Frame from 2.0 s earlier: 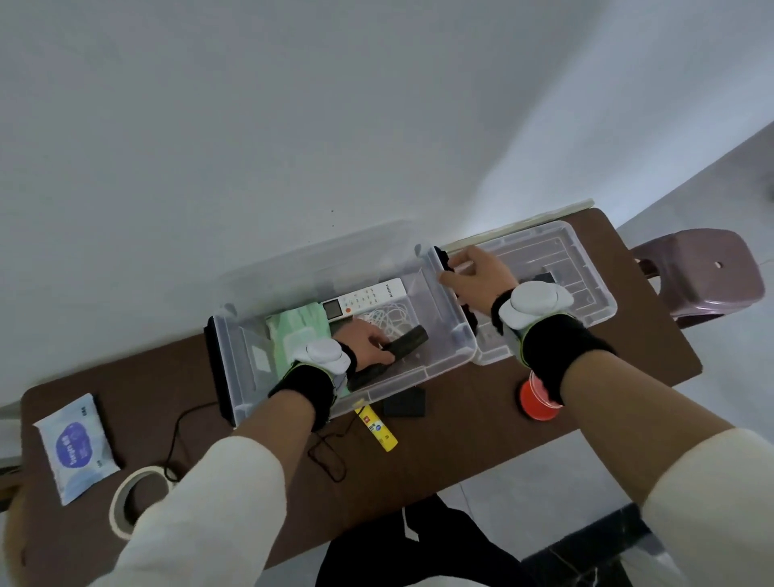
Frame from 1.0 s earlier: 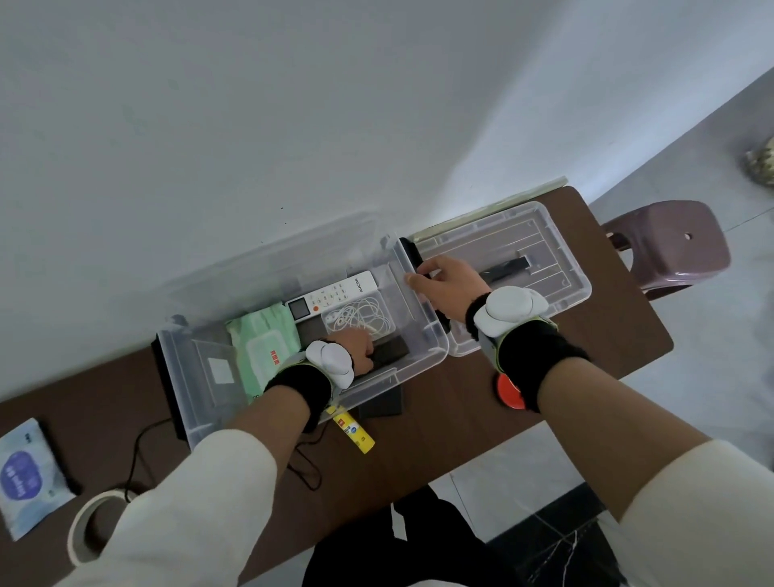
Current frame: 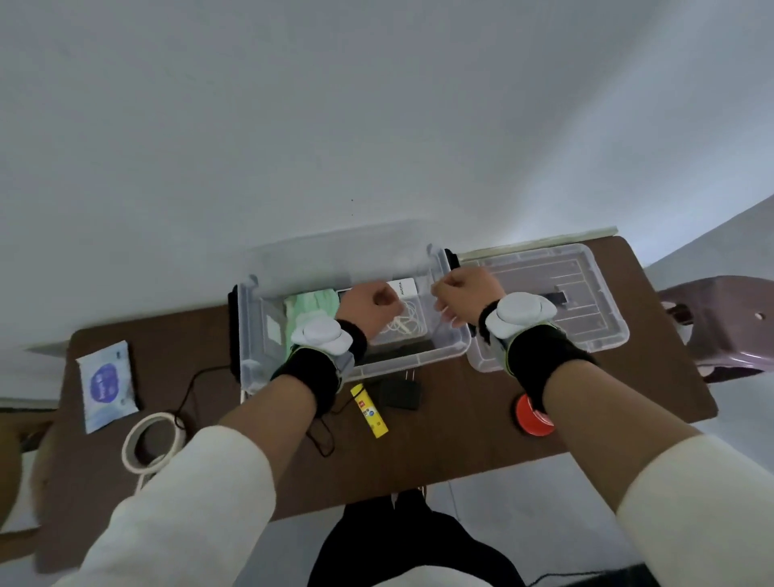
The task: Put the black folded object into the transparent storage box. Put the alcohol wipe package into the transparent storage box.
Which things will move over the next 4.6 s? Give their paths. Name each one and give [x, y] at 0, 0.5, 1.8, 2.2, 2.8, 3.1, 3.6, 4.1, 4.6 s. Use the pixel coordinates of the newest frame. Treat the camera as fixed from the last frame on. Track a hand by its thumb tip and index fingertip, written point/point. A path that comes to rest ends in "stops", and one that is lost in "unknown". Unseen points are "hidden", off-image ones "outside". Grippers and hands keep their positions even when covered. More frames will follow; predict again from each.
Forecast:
blue alcohol wipe package: [106, 385] [106, 385] [106, 385] [106, 385] [106, 380] [110, 381] [112, 357] [151, 329] [209, 301]
left hand: [398, 303]/[393, 305] [350, 320]/[343, 326] [70, 435]/[67, 428] [66, 407]/[61, 394] [89, 393]/[89, 384] [91, 396]/[92, 381] [87, 368]/[87, 355] [127, 332]/[125, 323] [184, 301]/[184, 291]
right hand: [437, 288]/[434, 297] [390, 314]/[393, 320] [103, 401]/[109, 395] [91, 393]/[111, 371] [118, 384]/[138, 362] [127, 382]/[142, 369] [144, 349]/[150, 339] [185, 317]/[198, 307] [248, 287]/[252, 276]

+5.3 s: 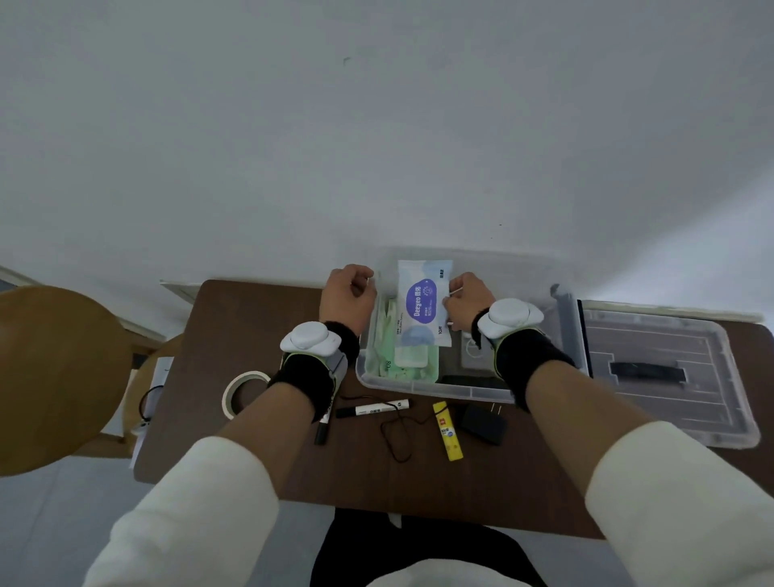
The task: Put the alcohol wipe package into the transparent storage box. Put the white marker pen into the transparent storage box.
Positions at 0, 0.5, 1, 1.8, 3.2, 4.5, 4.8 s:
blue alcohol wipe package: [423, 303] [408, 322] [406, 329] [408, 322] stops
white marker pen: [324, 421] [324, 421] [324, 421] [324, 421] [324, 421] [326, 402] [324, 402]
left hand: [368, 284]/[373, 277] [369, 287]/[368, 278] [368, 289]/[368, 282] [349, 299]/[349, 302] [265, 353]/[265, 348] [314, 403]/[319, 392] [323, 399]/[321, 395]
right hand: [448, 300]/[448, 292] [430, 328]/[433, 319] [424, 327]/[430, 323] [417, 302]/[419, 315] [293, 325]/[291, 329] [332, 405]/[332, 390] [330, 402]/[331, 388]

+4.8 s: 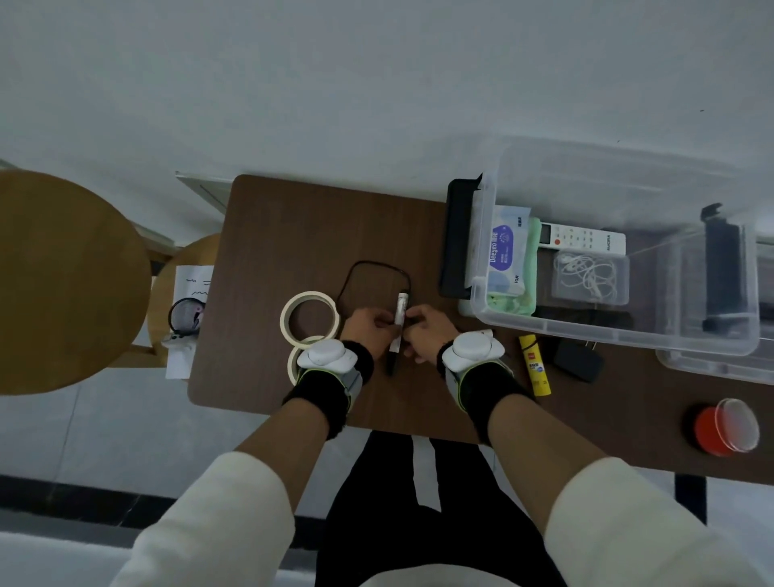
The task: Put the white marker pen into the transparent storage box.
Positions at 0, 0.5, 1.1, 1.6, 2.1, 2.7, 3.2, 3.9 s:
white marker pen: [397, 330] [385, 314] [442, 226] [596, 221] [640, 259] [607, 293] [600, 306] hidden
left hand: [398, 328]/[393, 323] [392, 304]/[384, 302] [446, 226]/[447, 218] [597, 236]/[591, 219] [640, 268]/[632, 257] [608, 298]/[609, 288] [599, 307]/[598, 300] [601, 299]/[592, 311]
right hand: [409, 332]/[405, 315] [392, 318]/[391, 297] [462, 218]/[476, 182] [627, 209]/[637, 214] [721, 237]/[710, 238] [754, 199]/[758, 196] [753, 196]/[734, 209] [757, 195]/[734, 212]

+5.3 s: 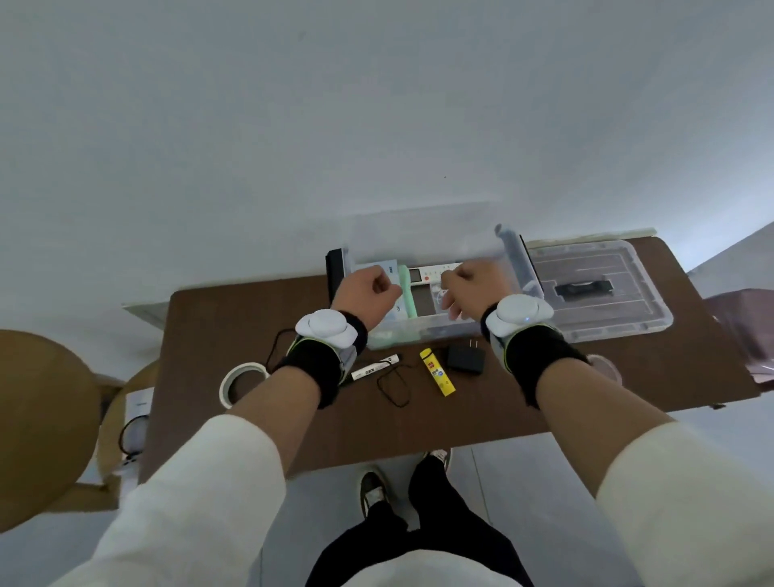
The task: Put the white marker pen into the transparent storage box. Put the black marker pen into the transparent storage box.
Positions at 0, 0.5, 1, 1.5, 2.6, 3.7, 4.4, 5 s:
marker pen with black cap: [369, 369] [369, 369] [369, 369] [371, 372] [364, 380] [395, 343] [431, 296] [454, 285]
left hand: [393, 288]/[385, 297] [344, 335]/[337, 354] [343, 368]/[347, 369] [349, 373]/[353, 367] [351, 389]/[351, 379] [385, 350]/[382, 347] [431, 299]/[432, 296] [454, 286]/[450, 282]
right hand: [444, 282]/[442, 298] [367, 352]/[366, 364] [366, 378]/[354, 374] [373, 382]/[368, 371] [373, 381]/[381, 362] [419, 332]/[424, 351] [463, 279]/[465, 301] [499, 234]/[497, 240]

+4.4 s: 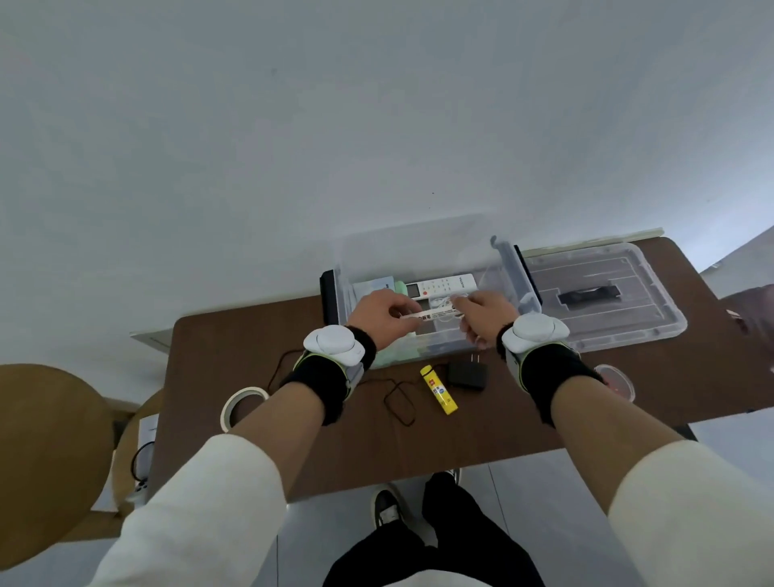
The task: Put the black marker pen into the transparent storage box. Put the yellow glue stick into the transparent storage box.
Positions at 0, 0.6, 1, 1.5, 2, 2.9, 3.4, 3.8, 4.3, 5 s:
marker pen with black cap: [423, 315] [451, 298] [458, 314] [463, 328] [461, 330] stops
left hand: [420, 319]/[421, 316] [448, 303]/[444, 298] [456, 316]/[453, 312] [456, 326]/[455, 324] [446, 319]/[459, 326] [440, 296]/[434, 300] [425, 315]/[421, 316] [423, 341]/[418, 344] [437, 379]/[438, 377] [425, 394]/[431, 385]
right hand: [453, 297]/[457, 319] [490, 247]/[488, 254] [505, 247]/[508, 243] [503, 246]/[513, 243] [502, 247]/[512, 244] [492, 261]/[500, 265] [475, 302]/[480, 314] [465, 339]/[463, 351] [452, 368]/[448, 377] [455, 391]/[445, 382]

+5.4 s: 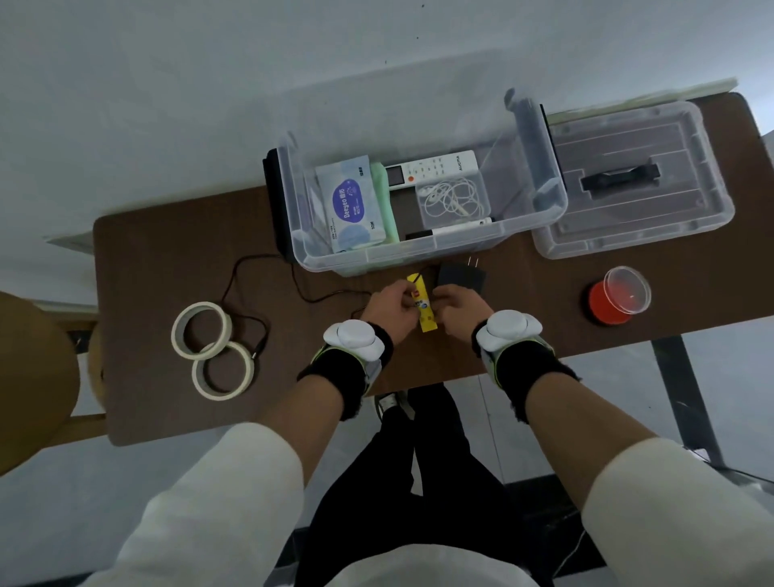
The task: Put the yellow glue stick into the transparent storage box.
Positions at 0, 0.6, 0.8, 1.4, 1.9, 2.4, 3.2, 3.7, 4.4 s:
yellow glue stick: [422, 303] [416, 331] [416, 336] [439, 283] [454, 247] [466, 197] [473, 211] [477, 226] [478, 223]
left hand: [412, 311]/[414, 293] [421, 329]/[409, 310] [424, 334]/[417, 313] [449, 297]/[440, 282] [469, 260]/[470, 241] [470, 209]/[466, 195] [479, 210]/[472, 204] [470, 220]/[474, 218] [465, 198]/[461, 206]
right hand: [437, 312]/[432, 295] [429, 335]/[424, 314] [430, 336]/[431, 309] [453, 278]/[462, 278] [475, 239]/[486, 237] [494, 175]/[503, 188] [526, 94]/[528, 104] [525, 93]/[523, 114] [522, 93]/[531, 122]

